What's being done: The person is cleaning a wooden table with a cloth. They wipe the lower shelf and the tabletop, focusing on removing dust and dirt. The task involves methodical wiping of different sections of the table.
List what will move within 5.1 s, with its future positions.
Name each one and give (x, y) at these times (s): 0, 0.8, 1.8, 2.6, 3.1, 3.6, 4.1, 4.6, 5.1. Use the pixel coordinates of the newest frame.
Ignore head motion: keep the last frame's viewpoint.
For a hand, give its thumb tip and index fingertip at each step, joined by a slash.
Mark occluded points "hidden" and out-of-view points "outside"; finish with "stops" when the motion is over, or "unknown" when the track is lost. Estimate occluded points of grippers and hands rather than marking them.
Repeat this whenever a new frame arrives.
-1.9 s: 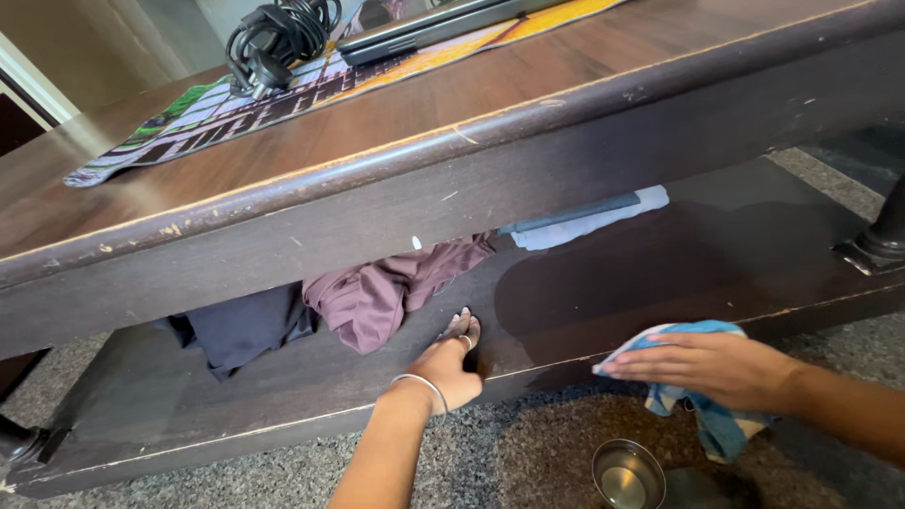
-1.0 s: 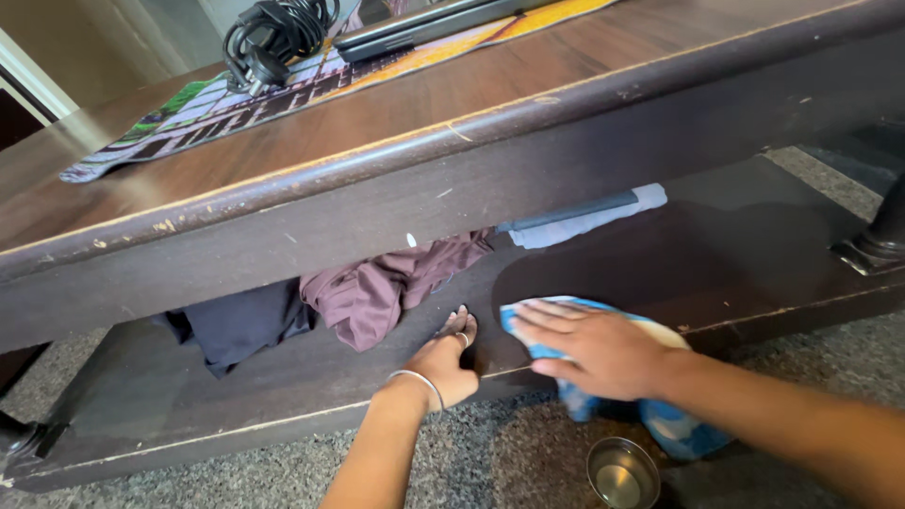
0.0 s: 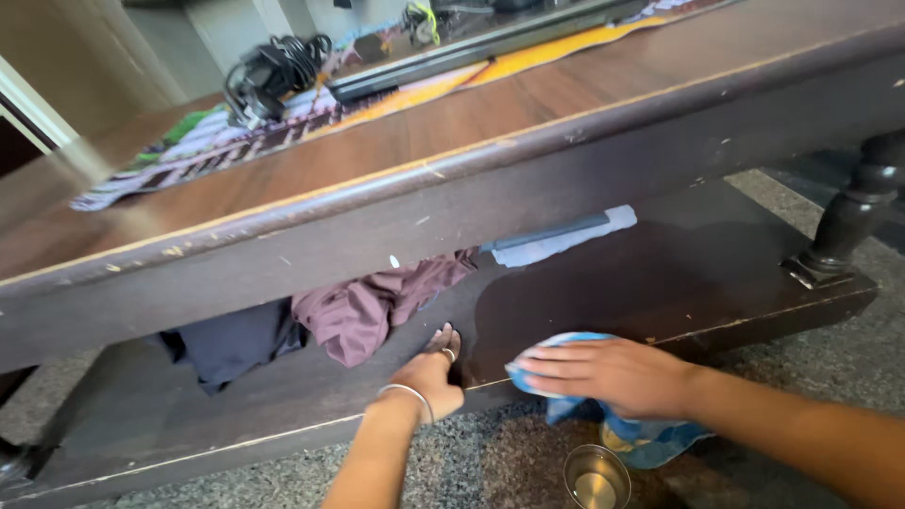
blue and white striped cloth: (622, 402) (623, 396) (610, 257) (719, 249) (643, 262) (668, 259) (731, 253) (660, 298) (588, 315)
left hand: (452, 383)/(453, 331) (448, 407)/(455, 336) (510, 233)/(490, 111) (499, 236)/(475, 124) (496, 238)/(478, 120) (496, 237)/(476, 121) (490, 244)/(474, 122) (480, 232)/(481, 123) (482, 230)/(492, 117)
right hand: (598, 386)/(530, 373) (603, 390)/(559, 379) (656, 169)/(666, 139) (744, 125)/(776, 100) (607, 182)/(612, 161) (678, 162)/(697, 141) (799, 124)/(825, 108) (672, 178)/(670, 151) (555, 213)/(544, 190)

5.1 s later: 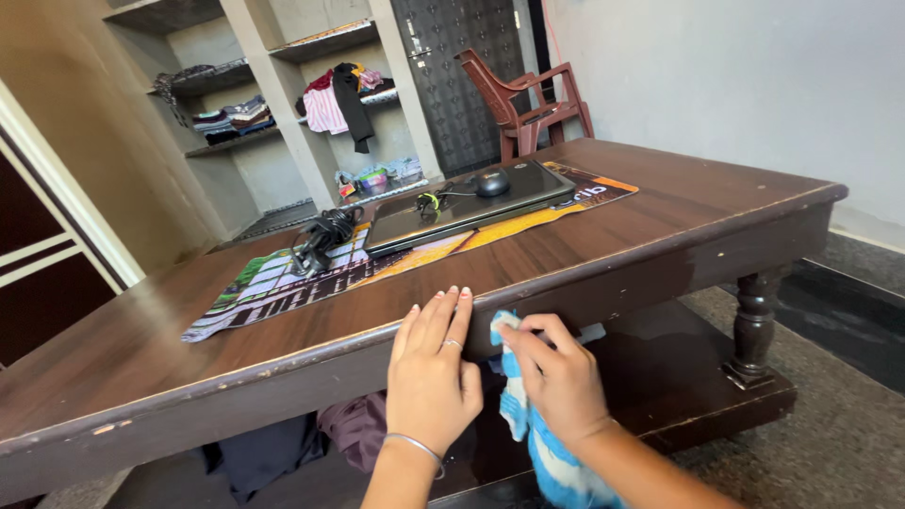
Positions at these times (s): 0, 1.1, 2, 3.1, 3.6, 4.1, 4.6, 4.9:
blue and white striped cloth: (544, 424) (538, 400) (605, 361) (618, 300) (594, 326) (544, 354) (608, 322) (565, 325)
left hand: (462, 361)/(463, 290) (455, 364)/(458, 290) (450, 361)/(453, 295) (386, 315)/(383, 302) stops
right hand: (515, 345)/(506, 330) (537, 336)/(533, 322) (589, 283)/(586, 264) (473, 280)/(473, 272) (556, 235)/(554, 231) (471, 266)/(465, 258) (570, 227)/(563, 216) (477, 260)/(477, 256)

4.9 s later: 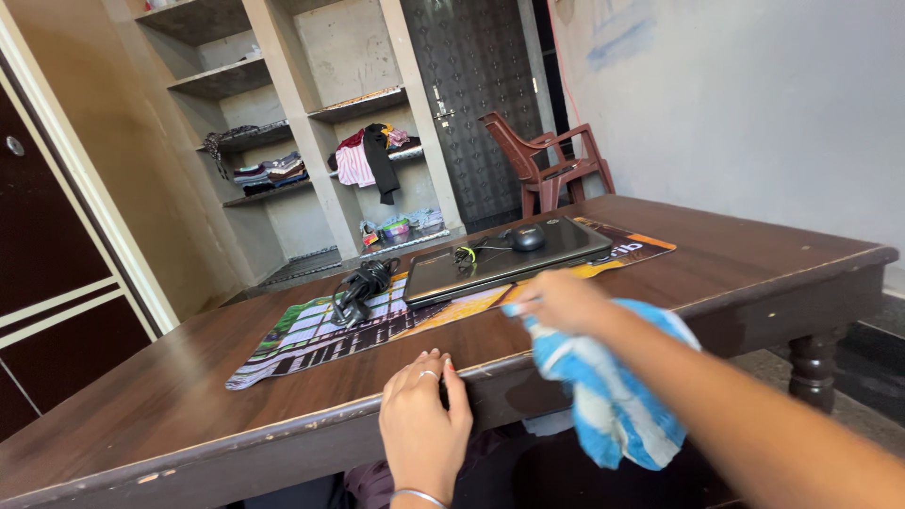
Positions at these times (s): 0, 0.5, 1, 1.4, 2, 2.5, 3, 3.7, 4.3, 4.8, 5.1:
blue and white striped cloth: (615, 382) (634, 353) (654, 369) (572, 439) (554, 438) (566, 463) (570, 465) (539, 475) (541, 480) (572, 482) (531, 499)
right hand: (522, 312)/(520, 308) (667, 269)/(648, 259) (534, 327)/(519, 322) (597, 382)/(556, 366) (538, 374)/(508, 353) (509, 414)/(476, 396) (526, 410)/(491, 385) (495, 420)/(467, 395) (497, 425)/(465, 403) (550, 402)/(510, 385) (468, 427)/(450, 410)

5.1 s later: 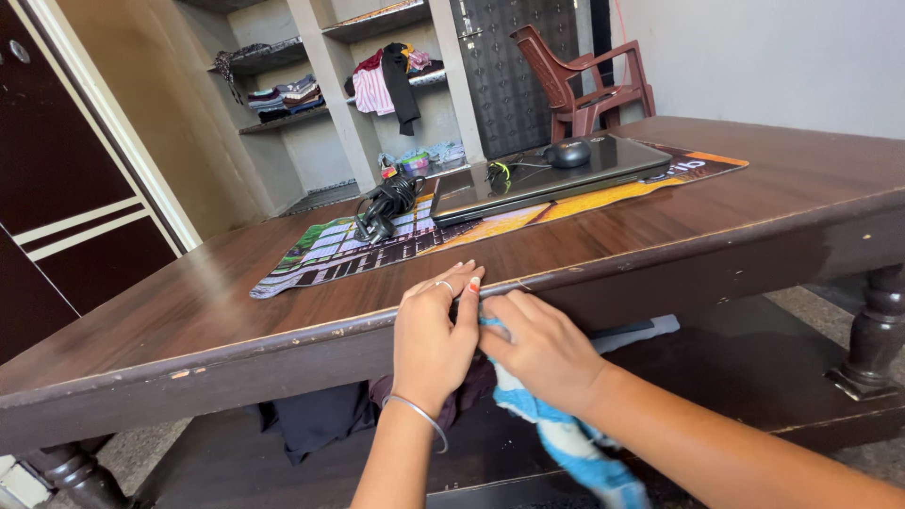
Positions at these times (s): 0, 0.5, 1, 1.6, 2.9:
blue and white striped cloth: (559, 417) (599, 416) (571, 413) (512, 427) (535, 416)
left hand: (472, 288)/(480, 273) (467, 285)/(476, 272) (467, 286)/(476, 273) (422, 291)/(427, 277) (415, 298)/(422, 284)
right hand: (495, 345)/(476, 327) (567, 357)/(536, 335) (556, 368)/(516, 342) (479, 357)/(444, 337) (471, 349)/(440, 330)

